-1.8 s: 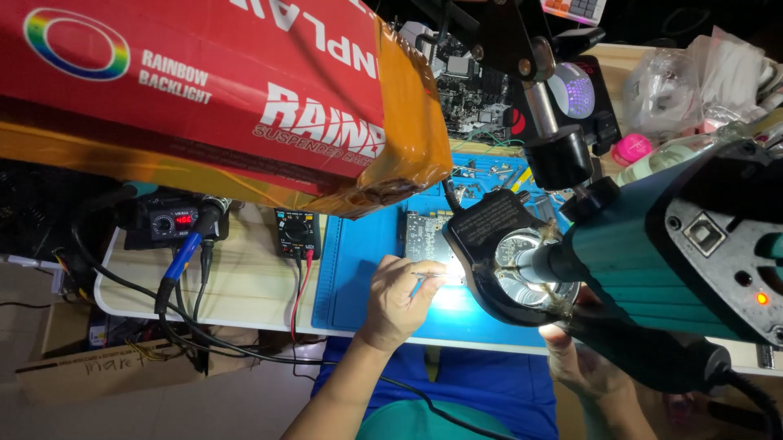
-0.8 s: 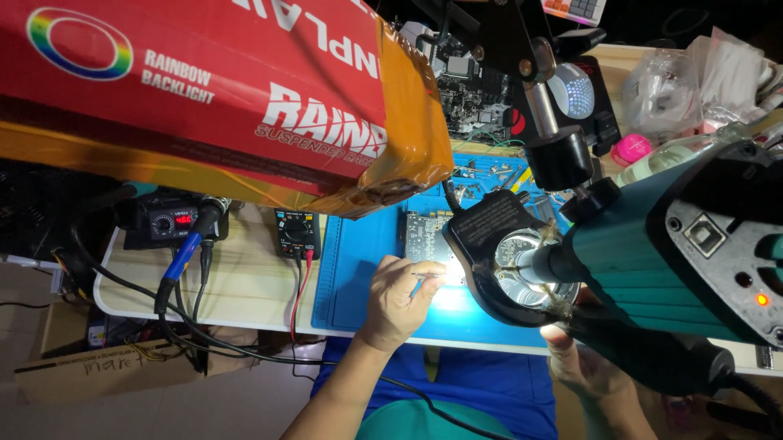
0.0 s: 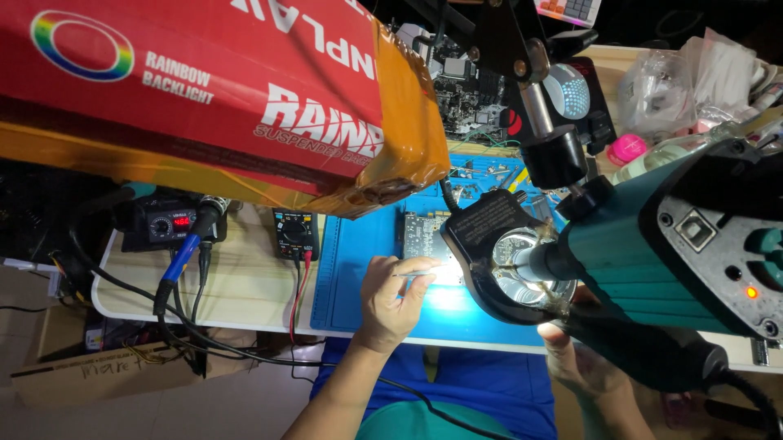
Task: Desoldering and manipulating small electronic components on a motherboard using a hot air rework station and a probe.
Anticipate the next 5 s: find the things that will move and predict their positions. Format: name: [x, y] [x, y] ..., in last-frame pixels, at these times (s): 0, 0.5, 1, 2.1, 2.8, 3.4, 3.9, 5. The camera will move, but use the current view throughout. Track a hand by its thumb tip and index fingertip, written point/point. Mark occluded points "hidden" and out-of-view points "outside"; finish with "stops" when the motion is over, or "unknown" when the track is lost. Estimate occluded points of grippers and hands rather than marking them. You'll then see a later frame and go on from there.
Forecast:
thin black metal tweezers: [414, 274] [394, 268] [381, 259] stops
left hand: [430, 274]/[432, 264] [401, 272]/[407, 257] [384, 264]/[386, 253] stops
right hand: [546, 335]/[586, 280] [549, 329]/[575, 289] [551, 324]/[589, 296] [545, 328]/[563, 293] [549, 332]/[577, 292] [550, 332]/[575, 287] [545, 330]/[565, 283] [548, 330]/[575, 285]

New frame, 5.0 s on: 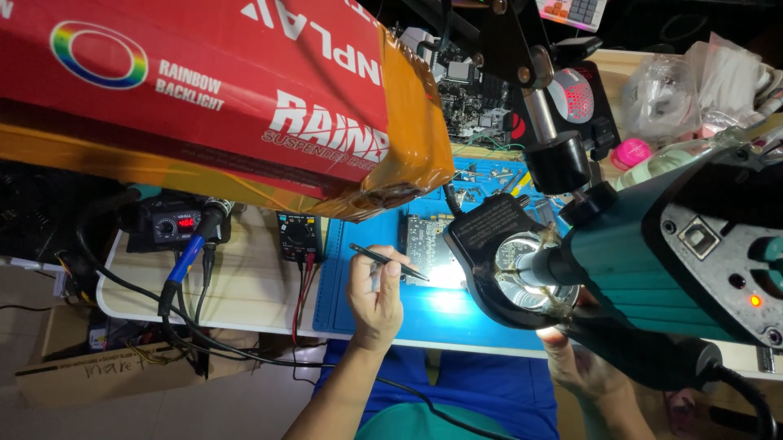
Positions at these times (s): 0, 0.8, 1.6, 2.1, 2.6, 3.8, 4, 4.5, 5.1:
thin black metal tweezers: [389, 262] [389, 263] [392, 263] [422, 276] stops
left hand: [392, 266]/[393, 252] [392, 266]/[393, 252] [398, 268]/[396, 254] [441, 278]/[439, 273] stops

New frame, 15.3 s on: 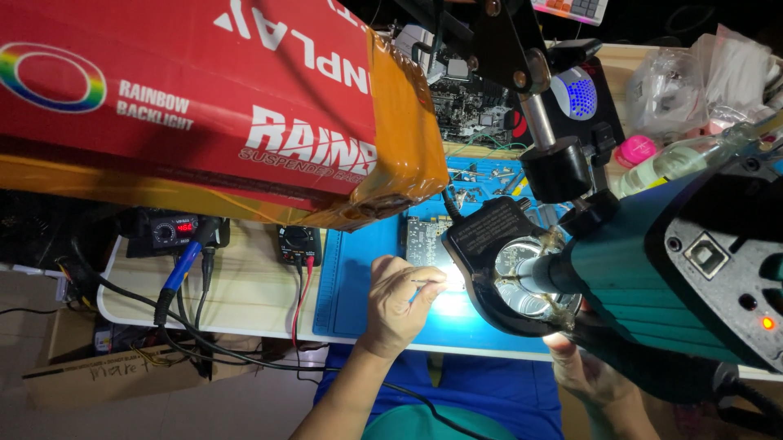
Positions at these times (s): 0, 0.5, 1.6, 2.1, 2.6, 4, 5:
thin black metal tweezers: [427, 281] [425, 280] [409, 279] [419, 284] [427, 287] stops
left hand: [443, 280]/[441, 279] [443, 280]/[439, 277] [424, 279]/[424, 275] [439, 284]/[438, 276] [446, 287]/[442, 278] stops
right hand: [554, 343]/[590, 298] [555, 344]/[587, 300] [550, 343]/[584, 292] [552, 341]/[591, 295] [552, 343]/[584, 293] [552, 345]/[588, 288] [552, 342]/[579, 286]

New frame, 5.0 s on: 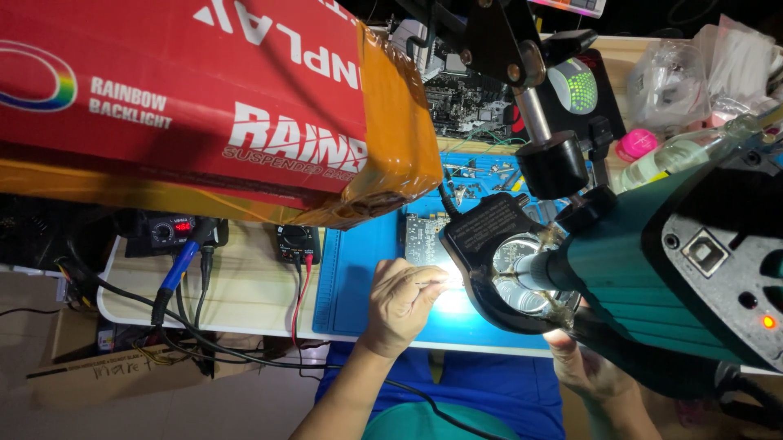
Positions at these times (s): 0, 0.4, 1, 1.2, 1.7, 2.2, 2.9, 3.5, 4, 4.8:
thin black metal tweezers: [428, 284] [429, 283] [427, 283] [428, 283] [408, 276] [413, 278] [425, 280] stops
left hand: [449, 282]/[444, 276] [450, 282]/[445, 276] [448, 282]/[445, 277] [447, 281]/[444, 277] [422, 276]/[421, 267] [429, 279]/[426, 270] [441, 282]/[439, 273] stops
right hand: [552, 339]/[578, 282] [553, 340]/[583, 280] [553, 338]/[581, 289] [553, 340]/[583, 286] [555, 341]/[588, 286] [560, 333]/[597, 297] [556, 337]/[585, 286] [559, 336]/[583, 275] [553, 336]/[579, 283] [555, 335]/[577, 283]

